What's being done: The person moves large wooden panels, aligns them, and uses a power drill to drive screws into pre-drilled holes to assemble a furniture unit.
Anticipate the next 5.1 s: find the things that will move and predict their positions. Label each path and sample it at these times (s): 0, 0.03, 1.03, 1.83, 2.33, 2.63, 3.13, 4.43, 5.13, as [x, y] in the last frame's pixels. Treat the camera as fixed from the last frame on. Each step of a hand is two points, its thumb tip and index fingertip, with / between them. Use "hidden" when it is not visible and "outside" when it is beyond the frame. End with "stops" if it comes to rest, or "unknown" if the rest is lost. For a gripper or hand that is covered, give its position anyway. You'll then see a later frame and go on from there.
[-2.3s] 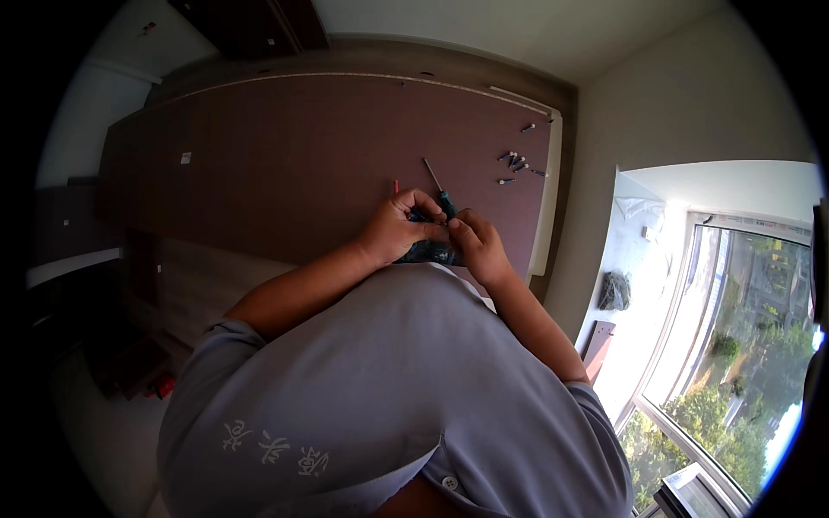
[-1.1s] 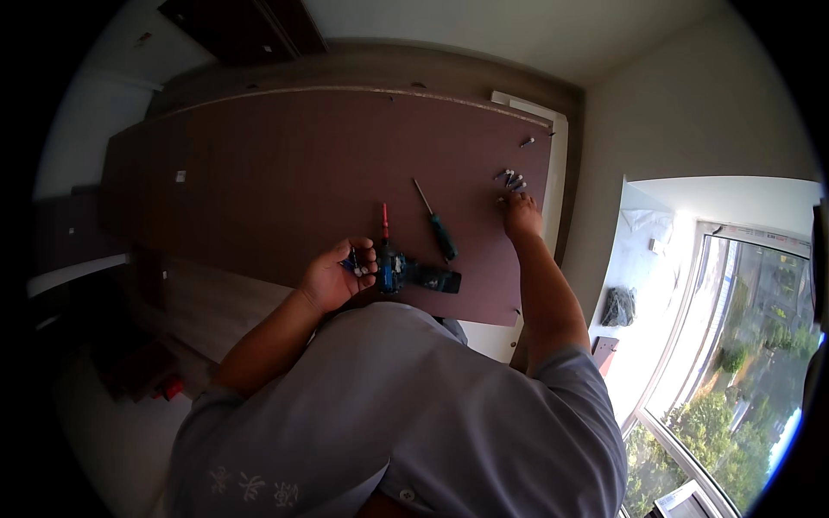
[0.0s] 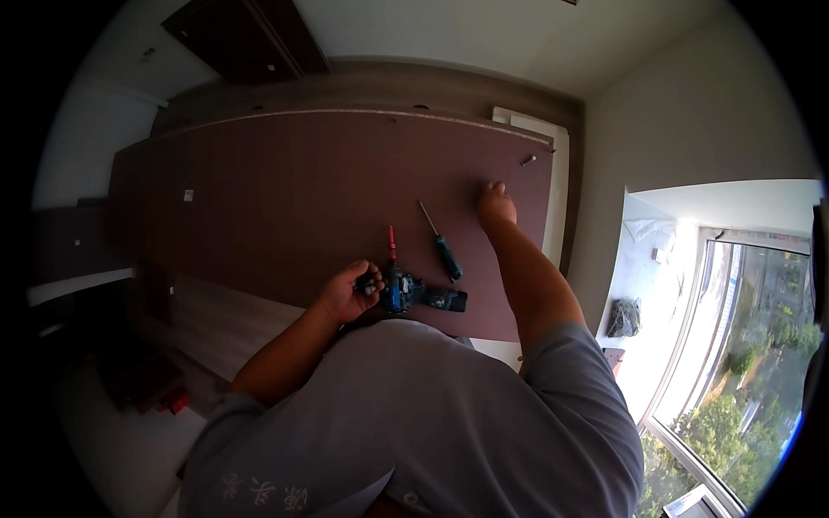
cordless drill with red bit: [409, 293] [409, 293] [409, 293] [409, 293] [409, 293] [408, 290] [409, 295] [164, 308] [145, 268]
handful of connector bolts: [367, 282] [366, 283] [394, 266] [377, 272] [365, 268] [361, 272] [302, 316] [169, 314] [158, 273]
single connector bolt: [528, 159] [528, 159] [528, 159] [531, 159] [383, 249] hidden hidden hidden hidden
left hand: [363, 262]/[371, 269] [363, 261]/[371, 268] [388, 237]/[405, 251] [372, 248]/[385, 250] [355, 247]/[372, 249] [354, 249]/[363, 251] [296, 296]/[303, 295] [162, 306]/[164, 300] [154, 260]/[157, 256]
right hand: [488, 199]/[493, 189] [487, 202]/[491, 191] [464, 242]/[469, 233] [522, 159]/[536, 164] [394, 251]/[399, 238] [426, 305]/[425, 267] [428, 316]/[421, 282] [183, 321]/[177, 313] [152, 284]/[153, 273]

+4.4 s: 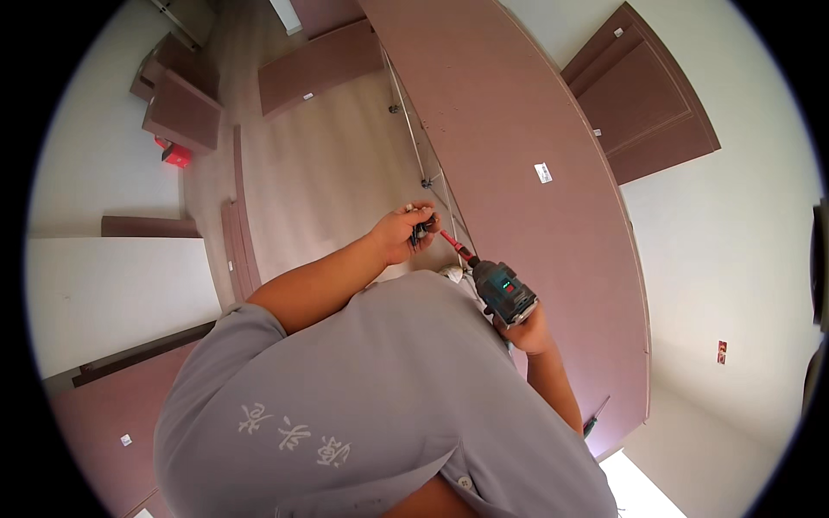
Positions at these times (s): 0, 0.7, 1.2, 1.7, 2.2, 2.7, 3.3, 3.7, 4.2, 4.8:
cordless drill with red bit: [503, 291] [477, 185] [476, 183] [469, 155] [486, 158] [482, 158] [477, 159] [467, 165] [462, 177] [454, 154]
handful of connector bolts: [422, 229] [426, 147] [413, 141] [407, 129] [405, 129] [415, 132] [405, 142] [408, 142] [417, 149] [408, 144]
left hand: [428, 212]/[432, 208] [440, 135]/[446, 137] [427, 131]/[431, 136] [419, 119]/[422, 126] [420, 118]/[421, 128] [429, 123]/[431, 131] [420, 135]/[423, 139] [424, 135]/[427, 139] [431, 141]/[433, 147] [419, 136]/[421, 142]
right hand: [492, 320]/[492, 301] [459, 190]/[465, 176] [457, 177]/[462, 177] [459, 150]/[466, 157] [468, 157]/[474, 161] [465, 156]/[473, 165] [460, 156]/[468, 162] [447, 159]/[453, 158] [441, 173]/[448, 173] [440, 150]/[453, 152]

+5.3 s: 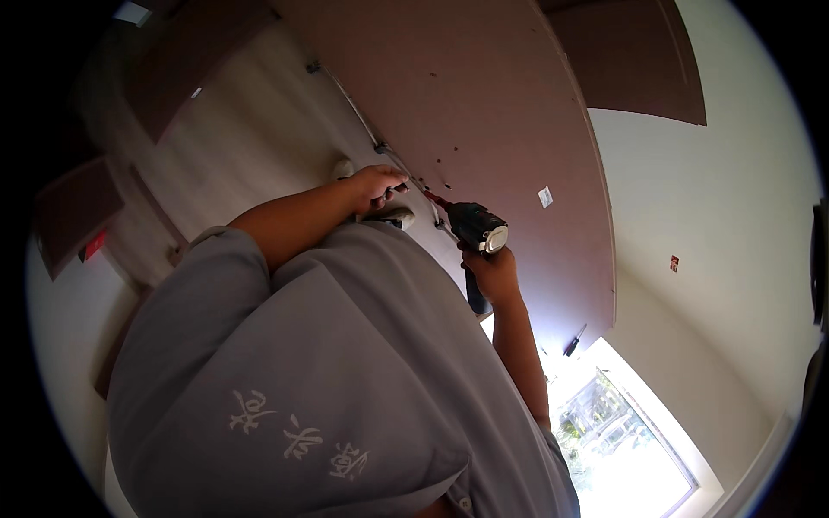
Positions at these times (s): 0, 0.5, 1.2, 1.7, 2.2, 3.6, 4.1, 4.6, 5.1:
cordless drill with red bit: [477, 229] [469, 226] [455, 198] [474, 216] [496, 233] [463, 201] [470, 202] [496, 214] [497, 213]
handful of connector bolts: [390, 192] [400, 196] [373, 187] [385, 186] [424, 193] [383, 134] [384, 133] [408, 145] [423, 163]
left hand: [403, 179]/[405, 181] [413, 180]/[418, 186] [383, 169]/[387, 171] [393, 171]/[396, 173] [435, 175]/[436, 179] [403, 123]/[402, 131] [405, 122]/[407, 126] [428, 137]/[428, 140] [446, 155]/[445, 161]
right hand: [466, 254]/[465, 243] [456, 248]/[455, 237] [454, 223]/[461, 207] [468, 244]/[470, 228] [490, 260]/[486, 244] [457, 218]/[465, 216] [456, 220]/[464, 219] [478, 231]/[480, 211] [480, 228]/[481, 211]

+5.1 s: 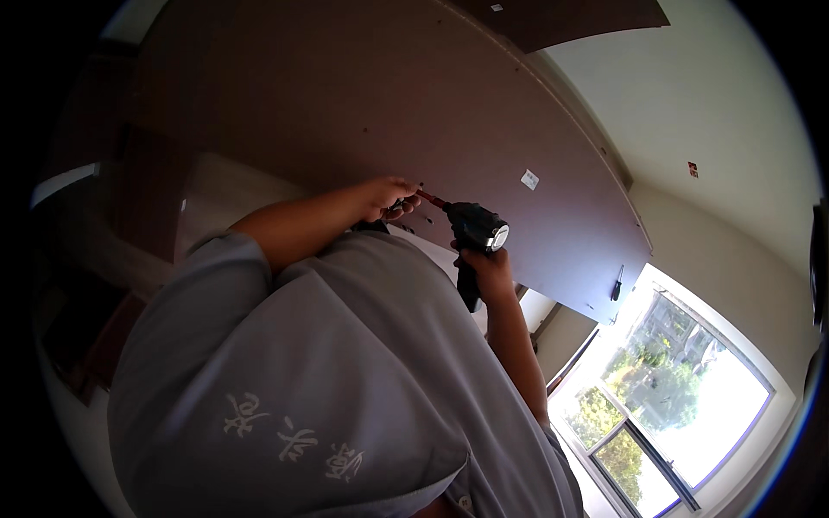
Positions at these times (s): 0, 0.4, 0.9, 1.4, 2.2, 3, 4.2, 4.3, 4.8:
cordless drill with red bit: [477, 231] [462, 209] [456, 207] [473, 204] [436, 182] [407, 126] [468, 196] [465, 197] [484, 120]
handful of connector bolts: [398, 205] [368, 188] [367, 191] [359, 184] [370, 173] [334, 170] [365, 195] [369, 198] [345, 165]
left hand: [415, 187]/[417, 192] [383, 174]/[387, 179] [379, 174]/[382, 179] [369, 168]/[371, 174] [382, 151]/[383, 157] [339, 152]/[351, 155] [379, 178]/[390, 179] [382, 178]/[392, 177] [350, 149]/[358, 144]
right hand: [466, 252]/[462, 233] [454, 229]/[461, 223] [453, 228]/[463, 215] [462, 229]/[461, 220] [429, 207]/[424, 191] [408, 155]/[416, 143] [470, 224]/[454, 203] [469, 224]/[454, 203] [469, 132]/[468, 125]

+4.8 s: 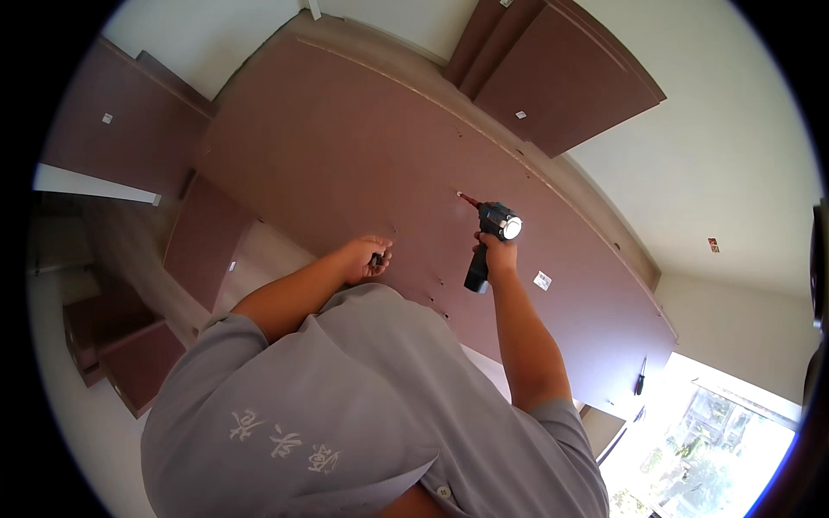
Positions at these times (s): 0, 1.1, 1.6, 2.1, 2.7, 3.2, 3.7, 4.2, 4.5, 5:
cordless drill with red bit: [496, 225] [493, 127] [495, 121] [478, 229] [516, 253] [561, 188] [550, 168] [558, 173] [497, 256] [493, 263]
handful of connector bolts: [377, 259] [343, 222] [345, 223] [385, 212] [440, 240] [372, 268] [385, 251] [372, 265] [378, 261] [410, 249]
left hand: [382, 246]/[390, 243] [350, 212]/[352, 208] [348, 219]/[352, 210] [392, 202]/[395, 194] [450, 228]/[451, 229] [379, 260]/[383, 252] [391, 256]/[396, 243] [379, 263]/[381, 257] [383, 250]/[386, 247] [416, 238]/[424, 240]
right hand: [482, 236]/[482, 231] [484, 145]/[488, 147] [486, 141]/[489, 143] [474, 252]/[465, 236] [508, 268]/[505, 261] [550, 203]/[552, 204] [549, 175]/[550, 179] [551, 193]/[550, 188] [499, 275]/[489, 256] [493, 285]/[481, 268]

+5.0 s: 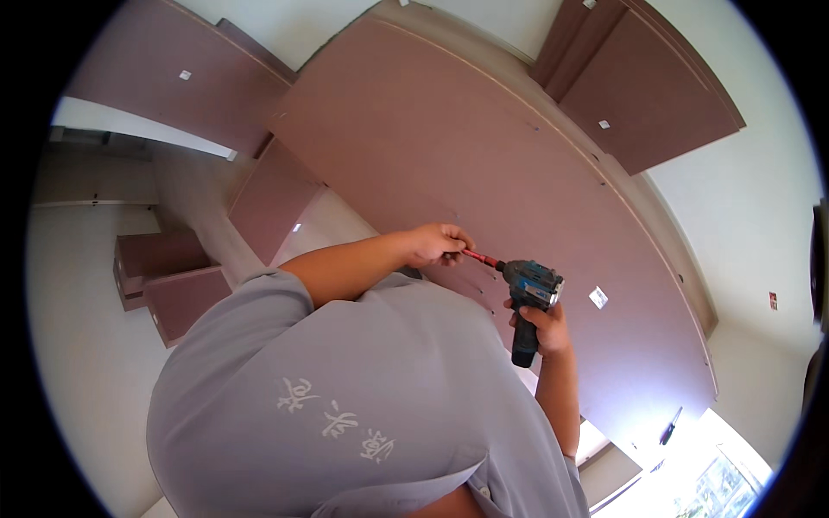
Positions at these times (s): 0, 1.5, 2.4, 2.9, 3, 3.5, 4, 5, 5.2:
cordless drill with red bit: [531, 287] [547, 324] [520, 271] [589, 350] [582, 342] [594, 344] [596, 353] [590, 346] [587, 344]
handful of connector bolts: [455, 253] [495, 385] [463, 365] [454, 320] [455, 309] [480, 323] hidden hidden hidden
left hand: [462, 243]/[470, 247] [497, 375]/[501, 371] [463, 354]/[466, 350] [446, 309]/[459, 297] [445, 297]/[459, 286] [481, 316]/[494, 306] [485, 330]/[515, 302] [527, 254]/[529, 257] [519, 260]/[522, 259]
right hand: [524, 311]/[519, 289] [568, 346]/[567, 325] [542, 307]/[546, 283] [588, 384]/[572, 355] [580, 378]/[565, 350] [588, 382]/[577, 357] [589, 387]/[577, 357] [569, 371]/[576, 338] [568, 369]/[574, 337]

